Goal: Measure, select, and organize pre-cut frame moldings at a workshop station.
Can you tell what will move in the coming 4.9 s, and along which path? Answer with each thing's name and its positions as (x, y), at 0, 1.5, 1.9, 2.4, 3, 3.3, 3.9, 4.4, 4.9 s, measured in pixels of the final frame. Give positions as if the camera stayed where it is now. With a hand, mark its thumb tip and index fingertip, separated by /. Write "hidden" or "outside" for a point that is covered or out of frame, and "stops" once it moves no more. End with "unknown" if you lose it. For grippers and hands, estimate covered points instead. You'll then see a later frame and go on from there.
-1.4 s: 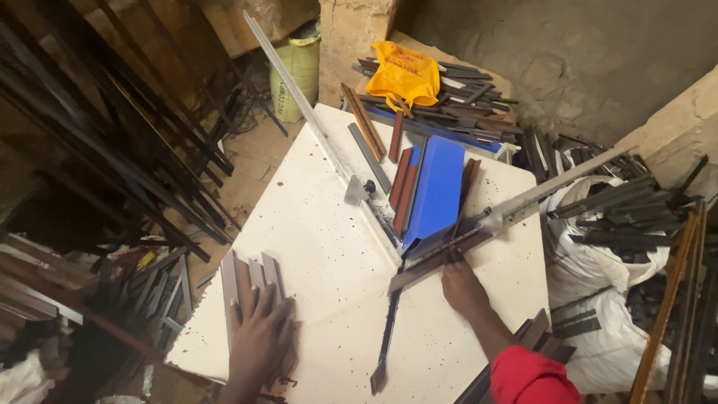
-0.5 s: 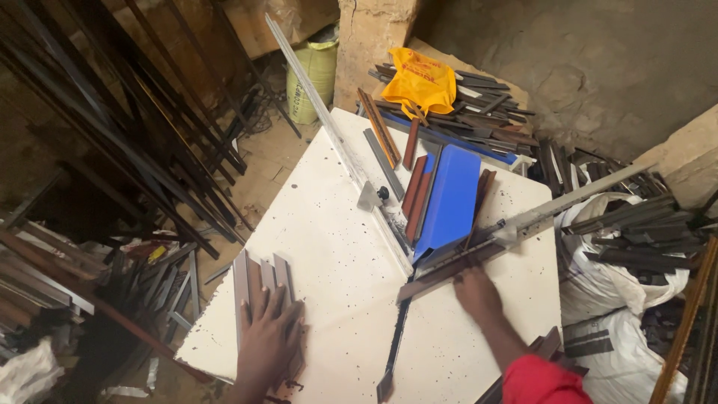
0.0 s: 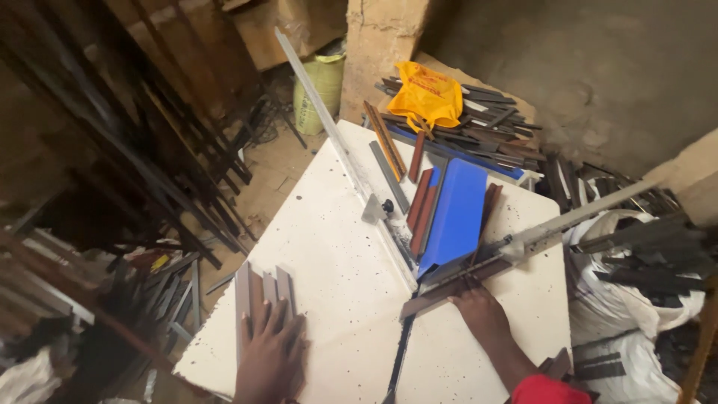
brown mitered frame molding: (454, 288) (449, 312) (429, 302) (397, 283) (400, 285) (400, 276) (359, 276) (298, 341) (299, 340)
brown mitered frame molding: hidden hidden hidden hidden hidden hidden hidden (477, 355) (453, 289)
left hand: (304, 342)/(303, 316) (300, 339)/(299, 316) (352, 325)/(355, 308) (391, 274)/(385, 248) (388, 277)/(380, 237) (388, 255)/(381, 230) (371, 298)/(362, 263) (306, 358)/(310, 331) (303, 345)/(310, 319)
right hand: (455, 301)/(457, 294) (487, 300)/(480, 286) (465, 340)/(468, 319) (484, 370)/(483, 353) (499, 400)/(495, 382) outside/(508, 402) unknown

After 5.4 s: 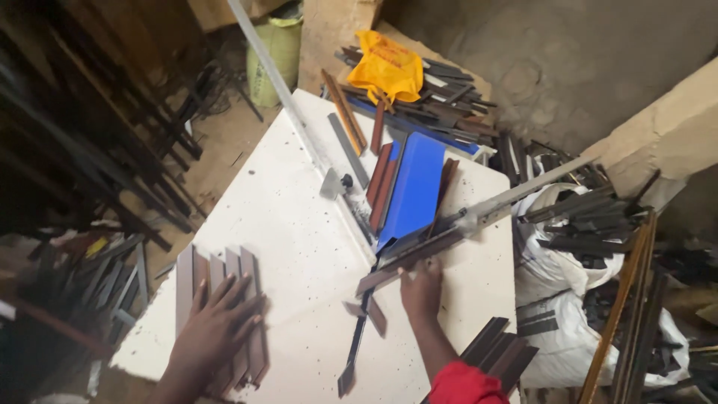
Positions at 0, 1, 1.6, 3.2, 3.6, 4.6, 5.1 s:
brown mitered frame molding: (411, 259) (417, 259) (420, 276) (359, 251) (354, 257) (231, 320) (263, 319)
left hand: (257, 321)/(263, 296) (253, 320)/(262, 296) (251, 326)/(262, 300) (357, 261)/(345, 217) (354, 252)/(338, 206) (281, 321)/(268, 288) (282, 322)/(276, 293)
right hand: (402, 270)/(423, 256) (402, 273)/(424, 250) (425, 285)/(428, 258) (476, 355)/(476, 337) (487, 373)/(492, 350) (429, 370)/(425, 360) (351, 333)/(356, 302)

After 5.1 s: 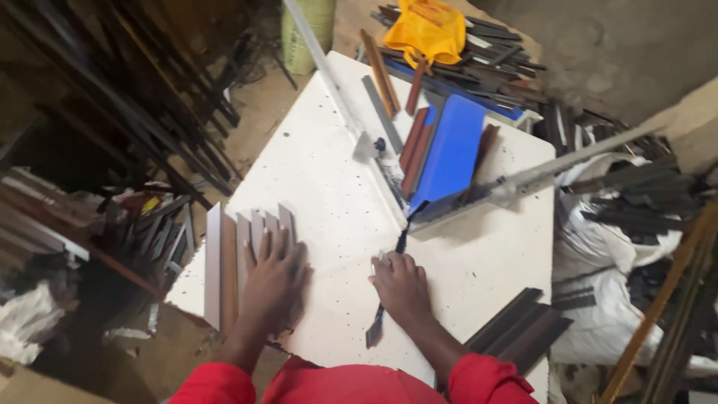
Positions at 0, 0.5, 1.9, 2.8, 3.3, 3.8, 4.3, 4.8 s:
brown mitered frame molding: (288, 252) (286, 231) stops
brown frame molding with gold edge: hidden hidden (499, 320) (438, 247) (443, 225) (447, 221) (454, 212) (465, 263)
bunch of short brown molding offcuts: (387, 272) (428, 305) hidden hidden hidden hidden hidden hidden
left hand: (307, 268)/(302, 243) (364, 360)/(383, 341) (362, 318)/(367, 294) (329, 286)/(331, 267) (308, 279)/(312, 262) (313, 277)/(314, 259) (316, 271)/(315, 255) (311, 290)/(312, 271)
right hand: (372, 284)/(378, 256) (422, 298)/(426, 280) (505, 328)/(490, 310) (434, 260)/(443, 244) (443, 247)/(450, 226) (429, 238)/(448, 219) (433, 233)/(450, 218) (497, 277)/(493, 259)

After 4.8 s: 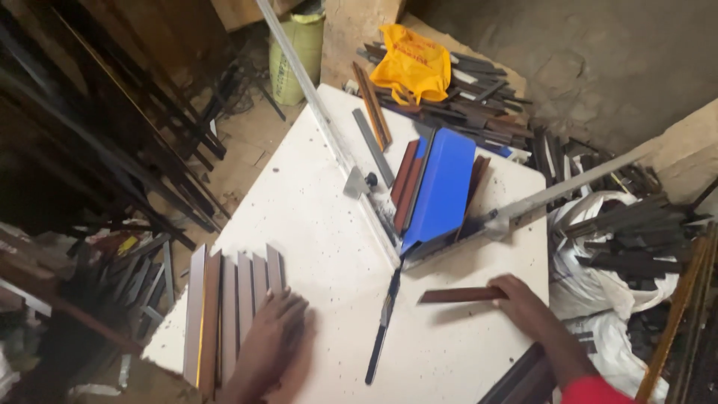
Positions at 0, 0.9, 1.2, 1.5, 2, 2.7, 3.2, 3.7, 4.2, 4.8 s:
brown frame molding with gold edge: (462, 295) (389, 243) (386, 247) (381, 237) (340, 269) (297, 276) (297, 259) stops
dark brown mitered frame molding: hidden hidden hidden hidden hidden (502, 394) (494, 294) (429, 266) (441, 257) (450, 252)
left hand: (304, 324)/(305, 304) (371, 233)/(375, 212) (383, 257)/(371, 211) (382, 251)/(371, 202) (352, 277)/(349, 258) (322, 313)/(320, 289) (319, 311)/(320, 287) (317, 311)/(319, 286) (318, 306)/(320, 282) (313, 308)/(314, 284)
right hand: (495, 310)/(490, 291) (513, 357)/(522, 340) (524, 370)/(531, 353) (522, 382)/(524, 365) (530, 345)/(515, 339) (531, 390)/(515, 365) (476, 298)/(510, 282) (422, 283)/(434, 261) (432, 274)/(449, 250) (427, 272)/(450, 256)

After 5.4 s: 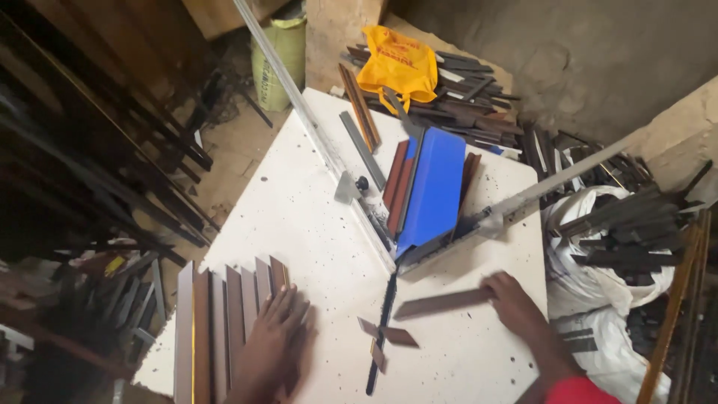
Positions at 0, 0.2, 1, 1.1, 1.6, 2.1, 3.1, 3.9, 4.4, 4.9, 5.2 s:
dark brown mitered frame molding: (447, 302) (449, 293) (377, 257) (380, 254) (373, 244) (346, 245) (296, 294) stops
gray-brown mitered frame molding: hidden hidden hidden hidden (518, 383) (512, 378) (431, 265) (443, 252) (444, 285) (377, 275) (374, 264)
left hand: (305, 325)/(306, 299) (321, 314)/(323, 288) (368, 247)/(359, 218) (376, 262)/(360, 217) (372, 250)/(357, 208) (366, 256)/(352, 222) (302, 311)/(307, 283) (303, 307)/(303, 283) (303, 309)/(304, 285) (374, 304)/(368, 280) (369, 265)/(366, 238)
right hand: (496, 301)/(483, 286) (485, 319)/(482, 298) (516, 370)/(520, 352) (519, 369)/(522, 351) (529, 388)/(527, 371) (537, 372)/(518, 354) (425, 281)/(434, 260) (419, 275)/(439, 259) (487, 295)/(479, 277) (422, 314)/(426, 293) (474, 346)/(471, 328)

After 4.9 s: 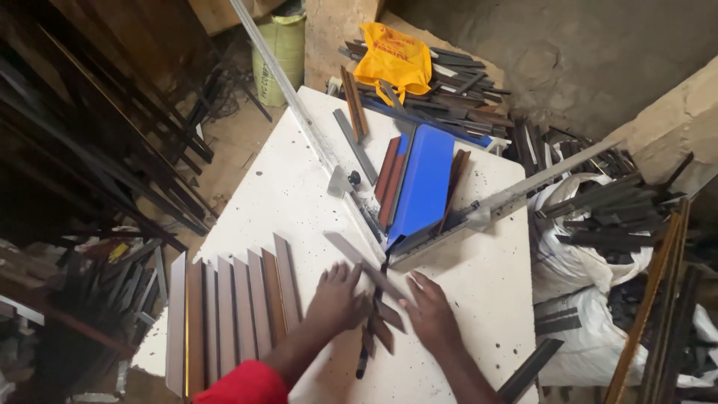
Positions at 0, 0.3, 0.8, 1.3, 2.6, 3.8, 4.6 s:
gray-brown mitered frame molding: (368, 267) (366, 256) (371, 248) (366, 235) (303, 294) (301, 281) (301, 281)
brown frame molding with gold edge: (527, 373) (527, 373) (527, 373) (519, 403) (431, 249) (440, 265) (390, 268)
left hand: (365, 296)/(360, 272) (361, 258)/(359, 231) (367, 260)/(353, 217) (367, 249)/(353, 205) (306, 306)/(308, 281) (306, 303)/(306, 281) (345, 300)/(345, 267)
right hand: (412, 306)/(416, 285) (462, 337)/(460, 319) (499, 373)/(498, 359) (534, 392)/(517, 356) (407, 284)/(415, 260) (415, 271)/(426, 251) (431, 310)/(429, 290)

